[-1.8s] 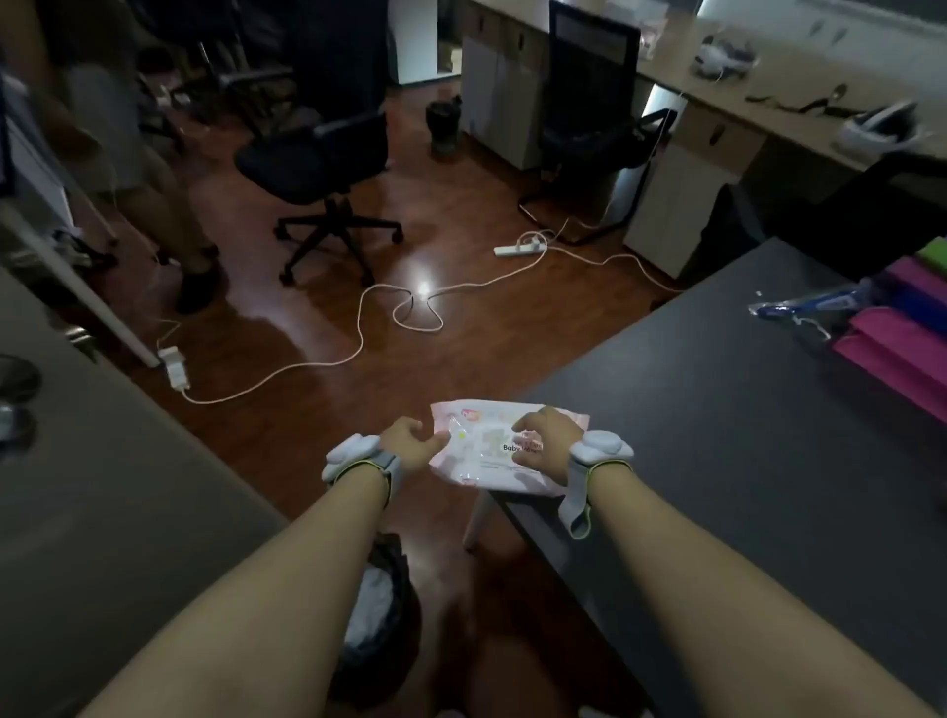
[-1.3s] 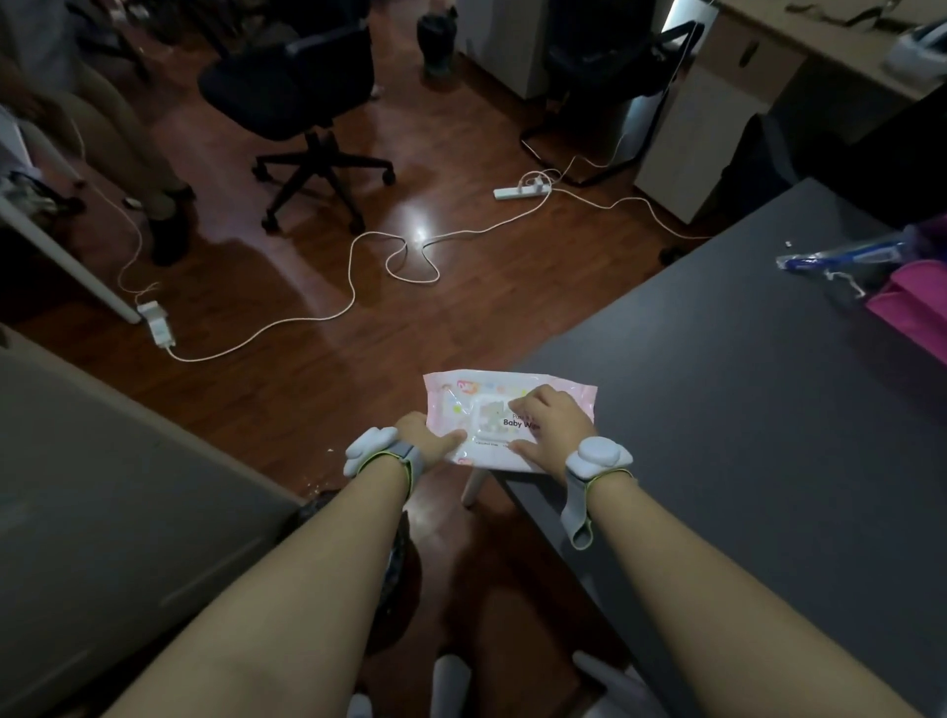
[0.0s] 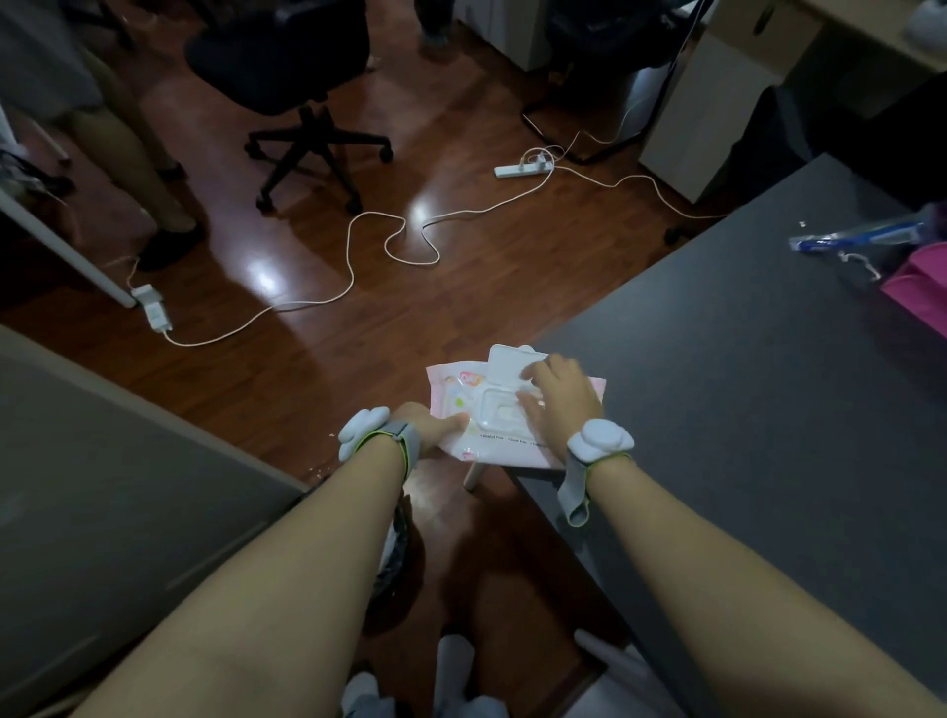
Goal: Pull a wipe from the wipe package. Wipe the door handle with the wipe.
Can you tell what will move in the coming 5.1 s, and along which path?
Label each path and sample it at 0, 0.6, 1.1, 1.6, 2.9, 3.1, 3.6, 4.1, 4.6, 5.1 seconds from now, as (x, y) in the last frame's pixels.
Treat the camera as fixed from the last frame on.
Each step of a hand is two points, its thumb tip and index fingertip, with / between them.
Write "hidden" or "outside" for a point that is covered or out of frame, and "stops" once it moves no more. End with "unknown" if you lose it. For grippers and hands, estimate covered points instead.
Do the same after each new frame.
pink and white baby wipes package: (512, 413) (511, 415) (512, 415) (509, 416) (522, 420) (522, 421) (513, 437) stops
white wet wipe: hidden hidden (526, 381) (531, 386) (616, 381) (611, 378) (513, 354) (399, 378) (206, 449) (38, 578)
left hand: (469, 419)/(443, 438) (466, 422)/(438, 437) (466, 421)/(435, 434) (464, 419)/(432, 437) (505, 433)/(518, 416) (510, 441)/(515, 421) (447, 360)/(480, 395) (334, 385)/(348, 371) (22, 432)/(136, 436) outside
right hand: (524, 396)/(529, 380) (521, 405)/(523, 411) (524, 357)/(536, 352) (552, 341)/(549, 348) (635, 345)/(632, 335) (638, 345)/(631, 337) (538, 306)/(524, 307) (443, 357)/(430, 339) (258, 399)/(274, 364) (155, 455)/(169, 425)

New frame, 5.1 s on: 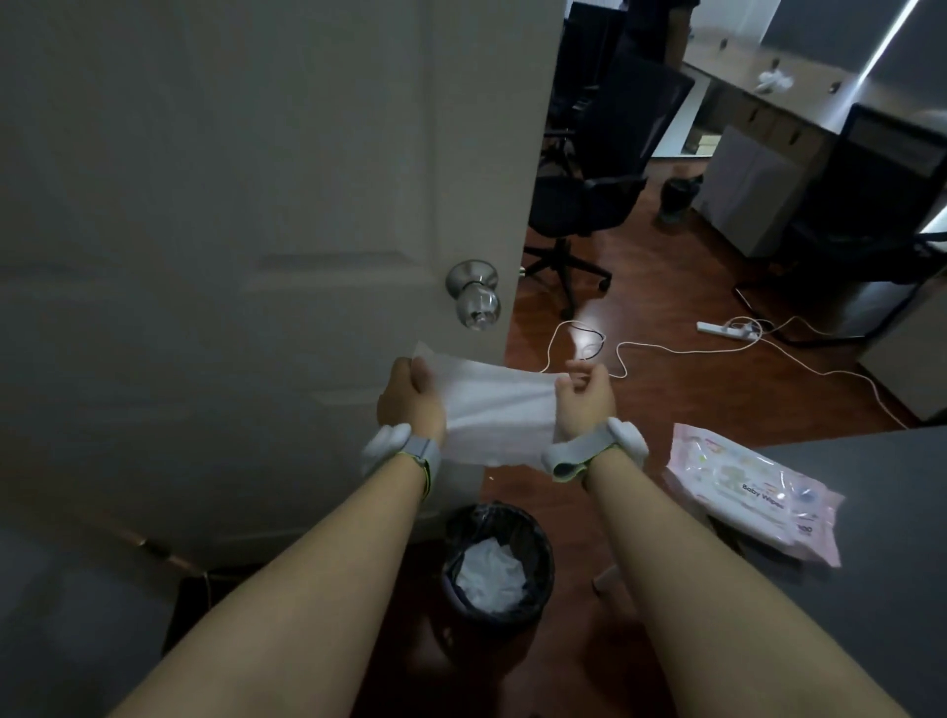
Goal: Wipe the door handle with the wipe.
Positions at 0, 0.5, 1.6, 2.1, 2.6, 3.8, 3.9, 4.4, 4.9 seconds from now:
white wet wipe: (493, 412) (479, 389) (475, 329) (489, 328) (496, 338) (491, 333) (498, 342) (495, 332) (498, 325)
left hand: (411, 358)/(415, 387) (378, 337)/(383, 354) (423, 320)/(420, 339) (440, 256)/(444, 292) (494, 275)/(504, 297) (477, 263)/(479, 295) (500, 287)/(487, 311) (492, 285)/(493, 303) (488, 286)/(493, 288)
right hand: (565, 377)/(569, 367) (558, 345)/(562, 358) (524, 290)/(527, 307) (541, 219)/(522, 234) (524, 219)/(509, 222) stops

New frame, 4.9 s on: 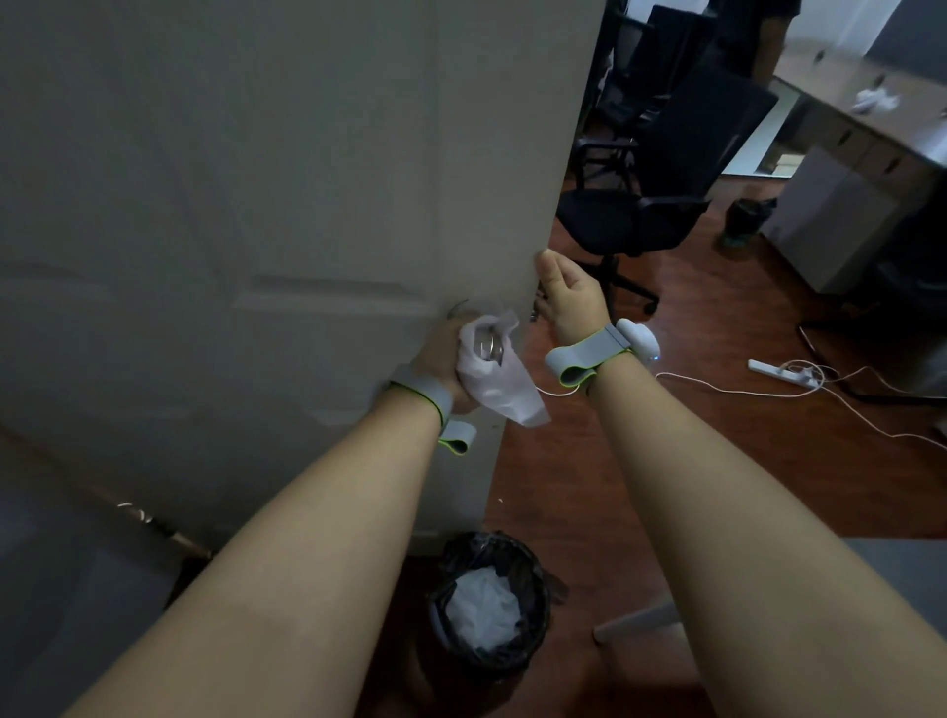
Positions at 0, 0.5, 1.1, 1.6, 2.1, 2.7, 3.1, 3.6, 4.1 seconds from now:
white wet wipe: (499, 376) (503, 396) (454, 399) (485, 394) (484, 393) (439, 364) (485, 359) (489, 413) (478, 443)
left hand: (494, 330)/(498, 335) (509, 343)/(490, 365) (411, 362)/(419, 390) (418, 340)/(457, 353) (485, 329)/(494, 335) (408, 363)/(432, 359) (476, 366)/(463, 345) (460, 380)/(461, 385) (457, 395)/(465, 405)

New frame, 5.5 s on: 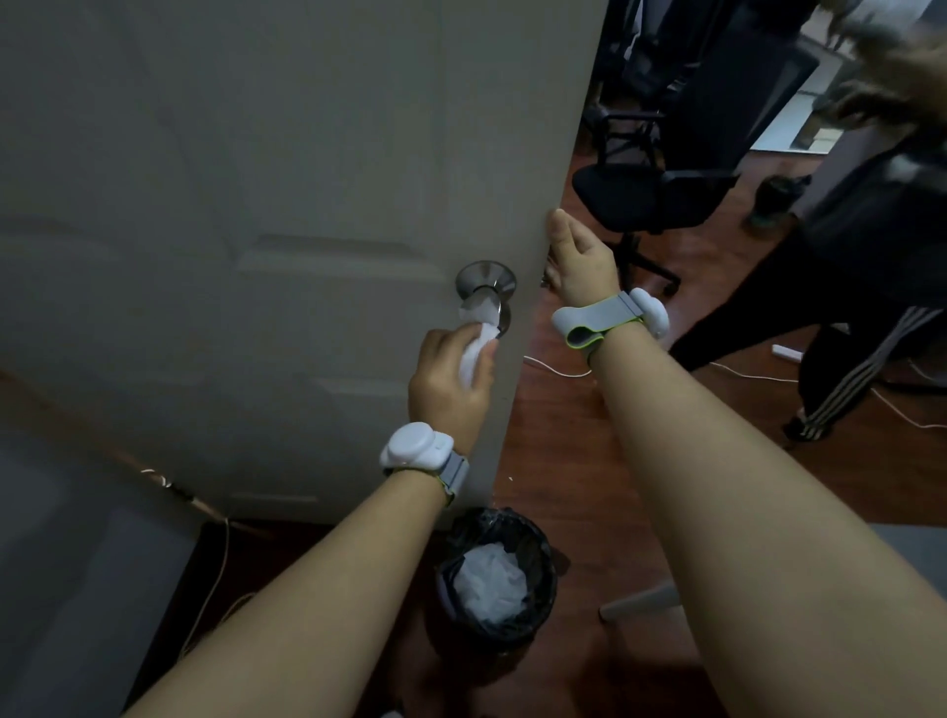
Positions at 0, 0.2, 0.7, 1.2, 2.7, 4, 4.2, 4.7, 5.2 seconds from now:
white wet wipe: (476, 343) (472, 337) (509, 377) (513, 380) (502, 399) (495, 322) (504, 330) (474, 334) (523, 395)
left hand: (484, 342)/(477, 333) (484, 323)/(481, 333) (486, 322)/(491, 339) (487, 325)/(485, 347) (482, 353)/(501, 351) (492, 330)/(497, 326) (483, 340)/(494, 329) (480, 327)/(475, 332) (485, 349)/(518, 342)

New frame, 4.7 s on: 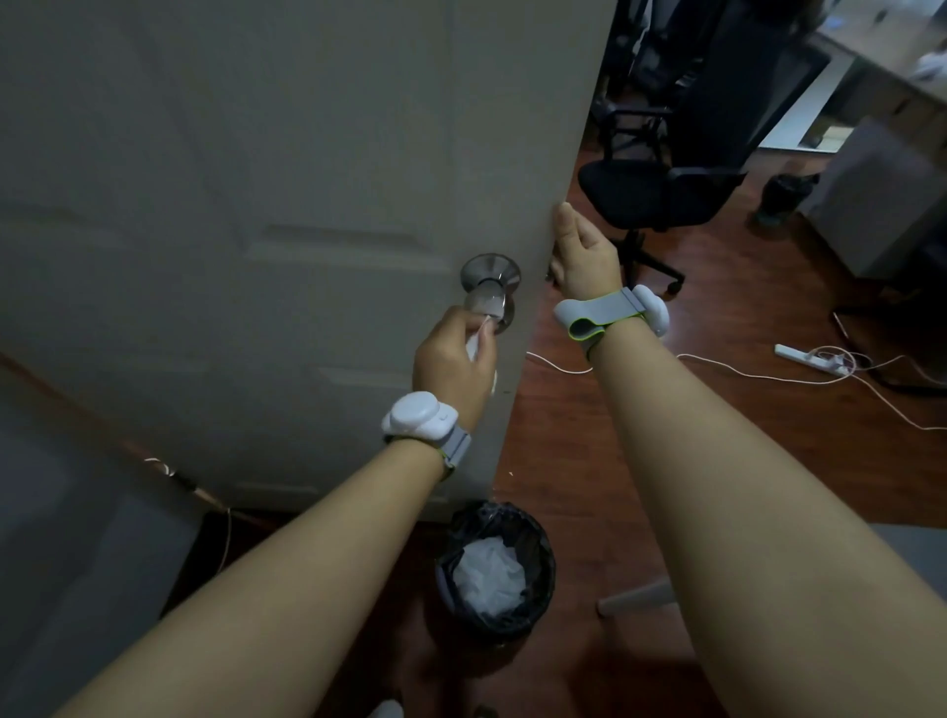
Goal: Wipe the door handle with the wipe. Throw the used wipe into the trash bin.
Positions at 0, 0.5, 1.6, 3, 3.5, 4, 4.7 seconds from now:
white wet wipe: (479, 329) (526, 390) (507, 281) (470, 394) (515, 389) (531, 437) (512, 547)
left hand: (486, 321)/(480, 326) (490, 344)/(522, 337) (486, 285)/(485, 294) (439, 368)/(452, 353) (496, 363)/(505, 363) (511, 440)/(505, 439) (497, 539)/(487, 539)
right hand: (558, 215)/(541, 220) (557, 213)/(542, 217) (557, 212)/(541, 211) (558, 218)/(548, 213) (550, 360)/(534, 382) (555, 441)/(555, 452) (539, 555)/(544, 554)

